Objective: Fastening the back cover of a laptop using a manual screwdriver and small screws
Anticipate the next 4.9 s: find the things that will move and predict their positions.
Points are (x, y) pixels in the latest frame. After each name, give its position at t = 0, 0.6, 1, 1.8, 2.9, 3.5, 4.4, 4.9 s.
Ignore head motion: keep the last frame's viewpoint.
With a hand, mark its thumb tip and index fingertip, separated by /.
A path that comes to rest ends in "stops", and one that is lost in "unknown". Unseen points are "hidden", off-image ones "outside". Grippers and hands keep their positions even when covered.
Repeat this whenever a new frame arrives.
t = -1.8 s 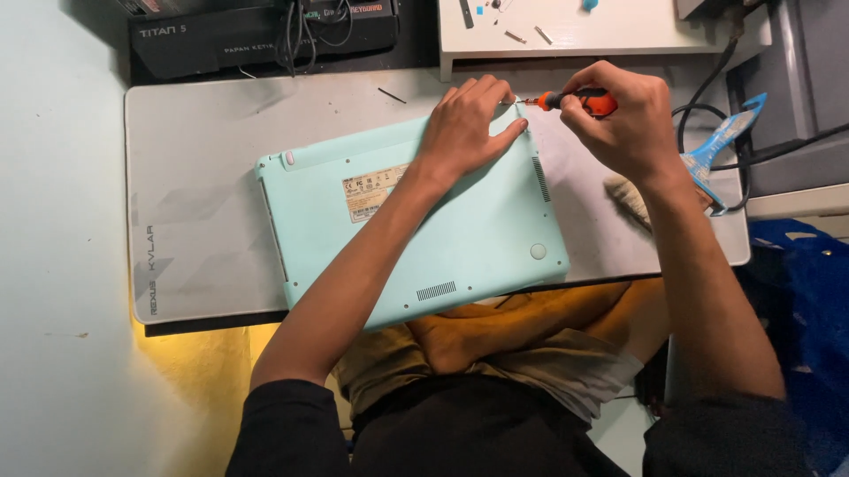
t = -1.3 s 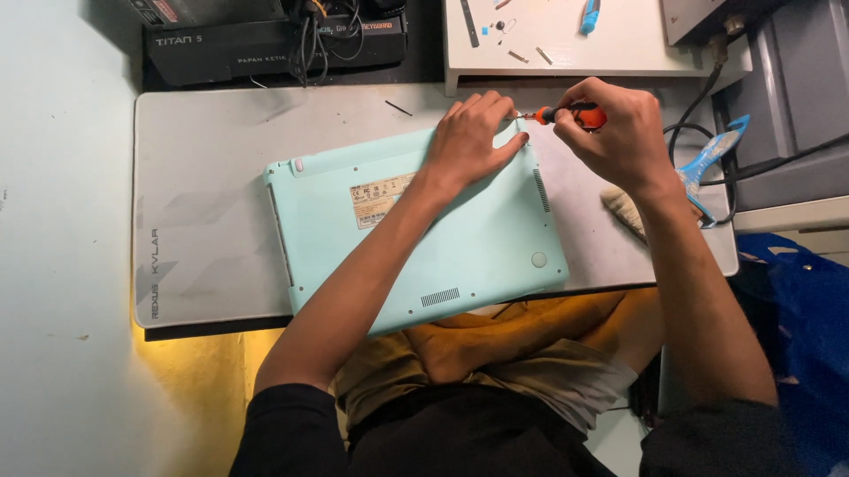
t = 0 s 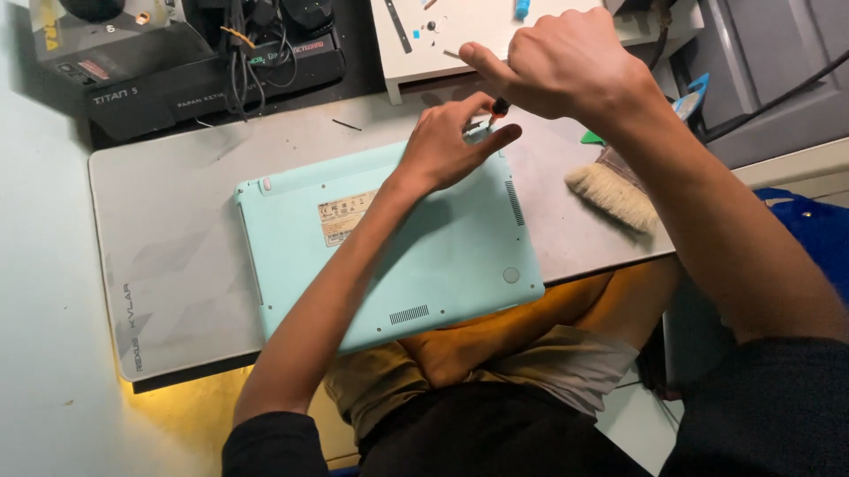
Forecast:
orange and black screwdriver: (501, 103) (503, 80) (495, 76) (501, 99) (496, 84) (508, 85) (515, 96) (502, 108)
left hand: (522, 133)/(492, 122) (503, 109)/(505, 89) (495, 104)/(506, 86) (500, 111)/(506, 87) (500, 110)/(504, 102) (509, 106)/(502, 96) (468, 110)/(494, 91) (468, 109)/(493, 93)
right hand: (470, 46)/(540, 97) (483, 85)/(509, 55) (481, 74)/(520, 63) (482, 64)/(538, 84) (492, 92)/(523, 67) (486, 103)/(508, 63) (489, 107)/(530, 73) (492, 85)/(537, 79)

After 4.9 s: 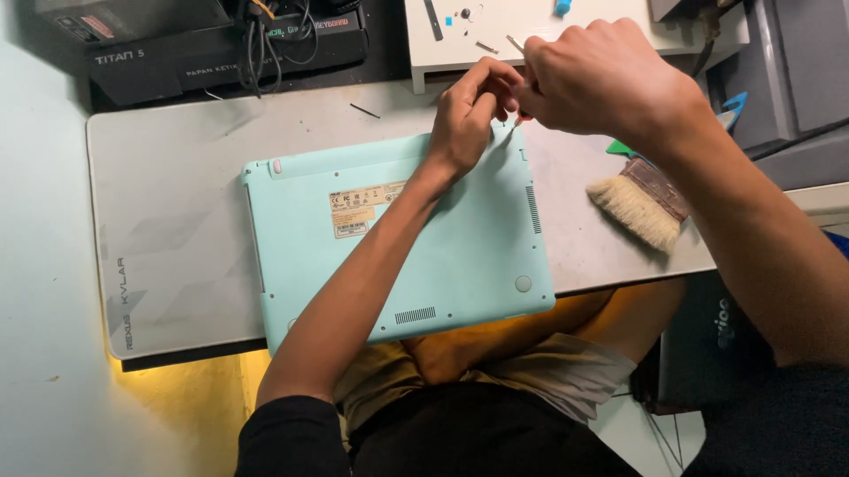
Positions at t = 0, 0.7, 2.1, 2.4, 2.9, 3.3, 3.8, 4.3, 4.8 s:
orange and black screwdriver: (525, 106) (519, 107) (306, 131) (320, 125) (320, 138) (283, 137) (274, 121) (248, 137) (227, 124)
left hand: (492, 103)/(521, 89) (490, 96)/(518, 89) (262, 168)/(265, 160) (266, 165)/(261, 163) (270, 163)/(267, 162) (275, 171)/(274, 166) (279, 172)/(275, 165) (279, 172)/(255, 152) (271, 164)/(259, 134)
right hand: (518, 81)/(566, 79) (537, 94)/(547, 96) (305, 141)/(289, 123) (323, 135)/(313, 117) (327, 146)/(307, 132) (295, 139)/(270, 134) (283, 137)/(274, 117) (211, 111)/(233, 97) (208, 127)/(246, 103)

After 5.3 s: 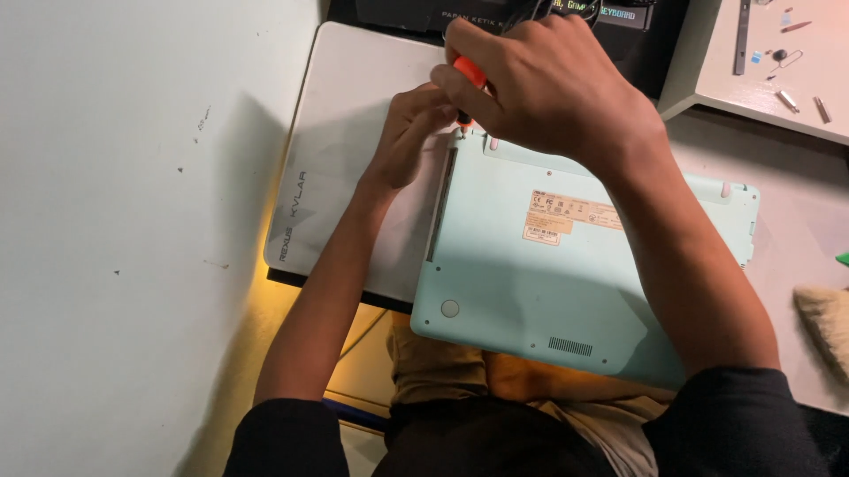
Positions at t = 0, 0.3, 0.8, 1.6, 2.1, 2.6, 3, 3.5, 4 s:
orange and black screwdriver: (467, 82) (471, 86) (485, 80) (488, 81) (468, 77) (469, 82) (472, 86) (465, 71) (484, 88)
left hand: (450, 113)/(468, 119) (460, 114)/(485, 117) (487, 125)/(483, 96) (482, 121)/(486, 106) (458, 107)/(476, 111) (479, 123)/(480, 89) (480, 127)/(483, 110) (472, 114)/(494, 93) (474, 121)/(494, 87)
right hand: (448, 65)/(473, 61) (468, 80)/(459, 56) (434, 71)/(510, 80) (459, 76)/(490, 54) (453, 81)/(478, 56) (431, 81)/(499, 71) (439, 86)/(499, 74) (457, 79)/(458, 35) (464, 53)/(505, 74)

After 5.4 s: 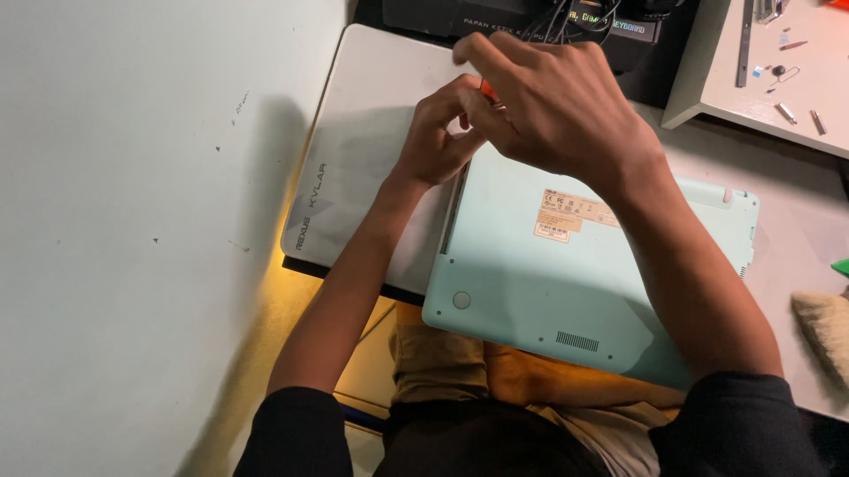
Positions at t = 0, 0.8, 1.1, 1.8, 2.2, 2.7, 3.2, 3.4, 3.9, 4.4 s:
orange and black screwdriver: (490, 93) (516, 93) (503, 101) (502, 105) (493, 120) (494, 119) (644, 181) (632, 180) (625, 182) (607, 181)
left hand: (495, 126)/(496, 116) (465, 90)/(495, 121) (467, 93)/(477, 138) (473, 91)/(496, 130) (472, 102)/(487, 134) (469, 100)/(499, 132) (522, 178)/(537, 168) (524, 185)/(543, 178) stops
right hand: (474, 80)/(476, 54) (505, 86)/(562, 94) (473, 104)/(531, 83) (500, 108)/(521, 99) (522, 108)/(520, 123) (486, 122)/(558, 118) (630, 188)/(636, 173) (618, 184)/(619, 166) (620, 184)/(621, 167) (608, 186)/(608, 166)

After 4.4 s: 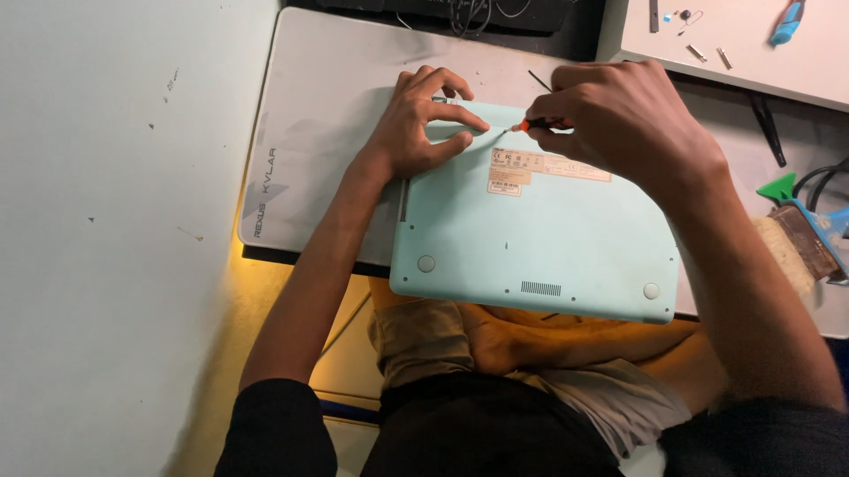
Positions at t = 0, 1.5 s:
orange and black screwdriver: (541, 123) (530, 84)
left hand: (467, 140)/(481, 133) (514, 118)/(521, 99)
right hand: (543, 127)/(540, 109) (493, 87)/(548, 67)

